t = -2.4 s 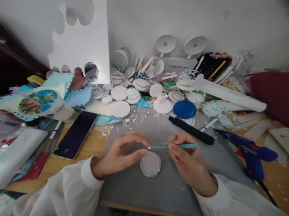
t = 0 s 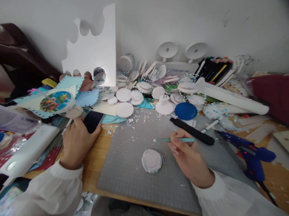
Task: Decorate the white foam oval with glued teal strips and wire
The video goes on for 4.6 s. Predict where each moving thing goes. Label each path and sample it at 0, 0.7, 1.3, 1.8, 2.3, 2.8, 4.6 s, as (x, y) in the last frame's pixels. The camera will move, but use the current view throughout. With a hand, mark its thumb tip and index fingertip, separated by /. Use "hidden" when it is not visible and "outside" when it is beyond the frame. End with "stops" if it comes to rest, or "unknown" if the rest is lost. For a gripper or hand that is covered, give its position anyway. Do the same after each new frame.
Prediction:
teal tweezers: (176, 140) (173, 141) (174, 146) (176, 147) (176, 148) (175, 147) (136, 157)
blue hot glue gun: (248, 150) (248, 150) (248, 150) (248, 150) (248, 150) (248, 150) outside
tiny white foam piece: (154, 140) (152, 142) (150, 146) (149, 144) (150, 147) (151, 147) (146, 136)
left hand: (101, 125)/(85, 120) (151, 149)/(154, 147) (148, 148)/(152, 150) (148, 146)/(152, 149) (148, 148)/(152, 151) (149, 148)/(153, 151) (144, 148)/(133, 150)
right hand: (173, 138)/(179, 142) (170, 139)/(176, 144) (168, 145)/(174, 145) (169, 146)/(175, 147) (169, 146)/(174, 147) (169, 146)/(175, 148) (253, 150)/(281, 167)

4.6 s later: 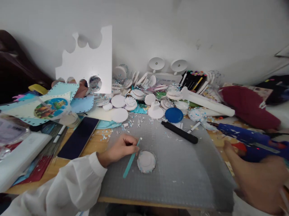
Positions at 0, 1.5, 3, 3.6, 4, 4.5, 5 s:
teal tweezers: (132, 158) (132, 162) (141, 174) (156, 147) (186, 133) (178, 141) (177, 142)
white foam oval with wire: (146, 161) (146, 161) (146, 161) (146, 161) (146, 159) (145, 151) (147, 152)
blue hot glue gun: (251, 143) (174, 140) (225, 148) stops
tiny white foam piece: (141, 139) (142, 146) (142, 141) (155, 132) (162, 127) (155, 141) (154, 143)
left hand: (140, 149)/(129, 152) (140, 157)/(126, 153) (145, 154)/(143, 166) (159, 147)/(156, 162) (151, 174)/(155, 151) (147, 167)/(144, 139) (149, 168)/(149, 143)
right hand: (225, 144)/(244, 156) (167, 144)/(173, 148) (224, 163)/(234, 154) (168, 160)/(161, 163) (176, 132)/(177, 130) (170, 141)/(171, 139) (169, 142)/(169, 141)

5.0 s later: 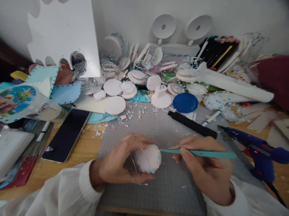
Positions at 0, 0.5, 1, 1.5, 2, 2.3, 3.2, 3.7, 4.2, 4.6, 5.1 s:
teal tweezers: (198, 153) (200, 158) (195, 149) (184, 141) (195, 124) (185, 126) (143, 119) (143, 118) (146, 112) (142, 118) (143, 120)
white foam oval with wire: (148, 158) (148, 158) (148, 156) (147, 155) (146, 154) (147, 157) (148, 173) stops
left hand: (151, 180)/(151, 150) (152, 179)/(150, 149) (151, 175)/(150, 149) (151, 174)/(149, 149) (146, 168)/(148, 143) (147, 173)/(149, 146) outside/(163, 168) (142, 187)/(150, 176) (144, 194)/(150, 183) (144, 193)/(147, 185) (142, 192)/(147, 183)
right hand: (181, 149)/(184, 151) (180, 152)/(181, 154) (180, 147)/(182, 147) (175, 140)/(178, 142) (186, 123)/(189, 123) (177, 125)/(182, 125) (138, 120)/(139, 122) (138, 118)/(141, 120) (138, 115)/(141, 117) (137, 117)/(140, 119) (138, 120)/(141, 122)

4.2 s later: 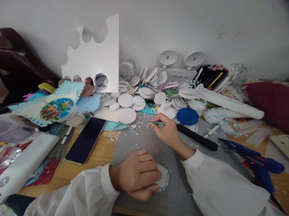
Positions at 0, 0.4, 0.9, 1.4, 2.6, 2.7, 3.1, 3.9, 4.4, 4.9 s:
teal tweezers: (156, 122) (152, 127) (153, 129) (180, 141) (179, 143) (179, 143) (180, 145) (176, 141) (184, 141) (183, 153)
tiny teal piece: hidden hidden hidden (160, 140) (159, 142) (159, 142) (157, 140) (154, 138) hidden hidden
left hand: (159, 188)/(162, 182) (159, 188)/(160, 184) (157, 187)/(160, 182) (150, 149)/(152, 150) (145, 135)/(144, 138) (146, 136)/(146, 140) (147, 137)/(147, 139) (149, 137)/(149, 140) (150, 138)/(150, 140) (155, 151)/(156, 141)
right hand: (150, 124)/(152, 126) (148, 126)/(151, 128) (149, 128)/(151, 130) (177, 139)/(182, 142) (178, 142)/(182, 144) (177, 142)/(181, 145) (171, 144)/(176, 144) (172, 141)/(176, 141) (175, 140)/(181, 141) (178, 153)/(185, 152)

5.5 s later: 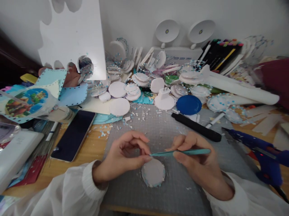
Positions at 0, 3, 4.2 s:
teal tweezers: (181, 153) (131, 175) (131, 178)
blue hot glue gun: (263, 152) hidden (192, 143)
tiny teal piece: (151, 155) (147, 146) (148, 149)
left hand: (150, 160)/(148, 143) (143, 164)/(124, 164) (143, 168)/(124, 165)

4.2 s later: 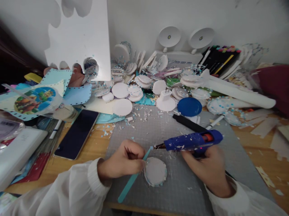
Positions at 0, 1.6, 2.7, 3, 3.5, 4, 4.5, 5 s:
teal tweezers: (135, 175) (141, 173) (203, 136) (209, 142) (207, 148) (201, 144) (192, 144) (187, 144)
white foam oval with wire: (155, 172) (155, 172) (155, 168) (161, 164) (161, 163) (160, 163) (160, 164) (161, 167)
blue hot glue gun: (193, 143) (268, 159) stops
tiny teal piece: (151, 148) (148, 139) (172, 134) (175, 145) (173, 152) (171, 153) (171, 156) (171, 160)
left hand: (146, 165)/(128, 163) (148, 155)/(139, 168) (158, 193)/(162, 156) (157, 180)/(163, 151) (156, 175)/(163, 150) (155, 174)/(163, 151) (157, 177)/(162, 154) (158, 178)/(164, 158)

